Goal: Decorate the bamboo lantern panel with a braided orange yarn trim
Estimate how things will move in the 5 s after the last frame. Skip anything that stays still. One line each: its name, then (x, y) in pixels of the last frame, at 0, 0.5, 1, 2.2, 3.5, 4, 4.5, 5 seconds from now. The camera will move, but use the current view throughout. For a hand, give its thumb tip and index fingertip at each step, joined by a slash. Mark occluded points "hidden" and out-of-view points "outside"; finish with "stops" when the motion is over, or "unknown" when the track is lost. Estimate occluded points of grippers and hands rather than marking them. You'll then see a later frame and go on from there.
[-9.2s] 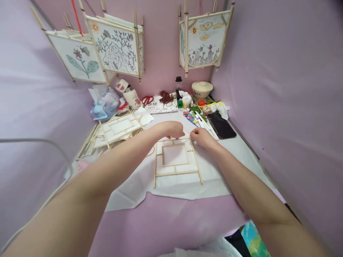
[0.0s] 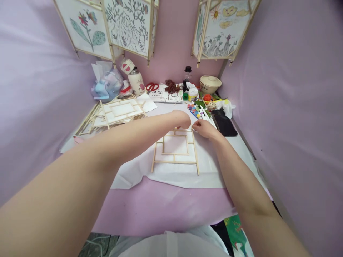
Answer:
white tape roll: hidden hidden (169, 127) hidden (165, 129) (161, 129) (157, 129) (151, 129)
right hand: (193, 128)/(192, 128) (188, 129)/(185, 131) (188, 129)/(186, 132) (188, 131)/(186, 133) (188, 132)/(184, 133) (186, 132)/(179, 133) (183, 133)/(173, 132) (182, 133)/(175, 133)

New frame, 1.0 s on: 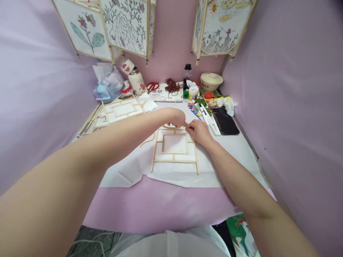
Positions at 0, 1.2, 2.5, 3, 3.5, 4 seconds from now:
white tape roll: (169, 126) hidden (165, 128) (161, 128) (156, 128) (149, 128)
left hand: (187, 128)/(179, 128) (178, 124)/(176, 125) (177, 127)/(173, 128) (170, 128)/(167, 127) unknown
right hand: (188, 128)/(186, 131) (188, 129)/(186, 132) (188, 130)/(184, 132) (186, 131)/(179, 132) (183, 132)/(174, 131) (182, 132)/(175, 132)

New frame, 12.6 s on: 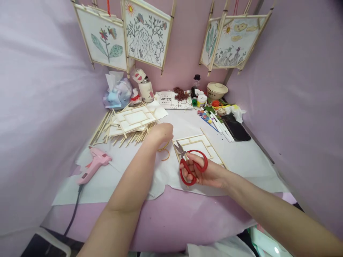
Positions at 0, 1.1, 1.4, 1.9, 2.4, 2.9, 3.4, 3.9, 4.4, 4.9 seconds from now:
white tape roll: (164, 145) (164, 146) (164, 145) (164, 145) (165, 130) (150, 150) (145, 147) (146, 147) (150, 150) (150, 149)
red-handled scissors: (189, 161) (185, 157) (185, 156) (185, 155) (190, 170) (224, 148) (233, 148) stops
orange yarn ball: (156, 135) (156, 135) (156, 135) (156, 135) (156, 135) (156, 135) (156, 135) (187, 105) (193, 112) (193, 112)
left hand: (170, 136)/(170, 136) (170, 136)/(170, 136) (170, 135)/(170, 136) (170, 135)/(170, 136) (163, 121)/(166, 119) (151, 153)/(152, 153) (142, 153)/(140, 152) (145, 154)/(145, 154) (155, 156)/(155, 155) (177, 144)/(177, 140)
right hand: (186, 152)/(184, 168) (185, 147)/(179, 157) (185, 147)/(179, 157) (183, 145)/(179, 158) (189, 165)/(185, 180) (224, 147)/(228, 150) (170, 147)/(166, 130) (183, 109)/(184, 104) (210, 121)/(204, 111) (210, 136)/(207, 133)

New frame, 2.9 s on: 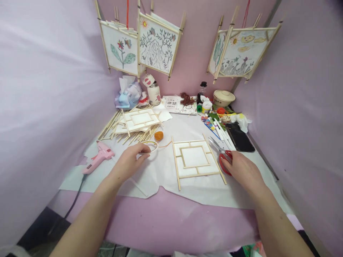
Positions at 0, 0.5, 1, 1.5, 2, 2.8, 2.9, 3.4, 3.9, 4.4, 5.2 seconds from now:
red-handled scissors: (223, 156) (232, 157) (232, 157) (232, 157) (232, 157) (232, 157) (232, 157) (226, 154) (227, 146) (232, 148) (232, 148)
orange yarn ball: (159, 136) (159, 136) (190, 110) (196, 117) stops
left hand: (149, 153)/(150, 153) (141, 152)/(139, 151) (144, 153)/(143, 153) (153, 156)/(154, 156) (176, 147)/(177, 143) (175, 147)/(175, 141) (175, 148)/(175, 141) (178, 154)/(174, 139) (175, 152)/(173, 140) (176, 152)/(175, 142) (182, 149)/(182, 142)
right hand: (223, 156)/(228, 159) (168, 149)/(166, 132) (186, 114)/(188, 109) (211, 128)/(207, 118) (210, 143)/(208, 140) (211, 144)/(204, 139) (212, 143)/(205, 140) (226, 156)/(224, 152) (224, 145)/(227, 143) (208, 146)/(201, 139) (197, 147)/(192, 139)

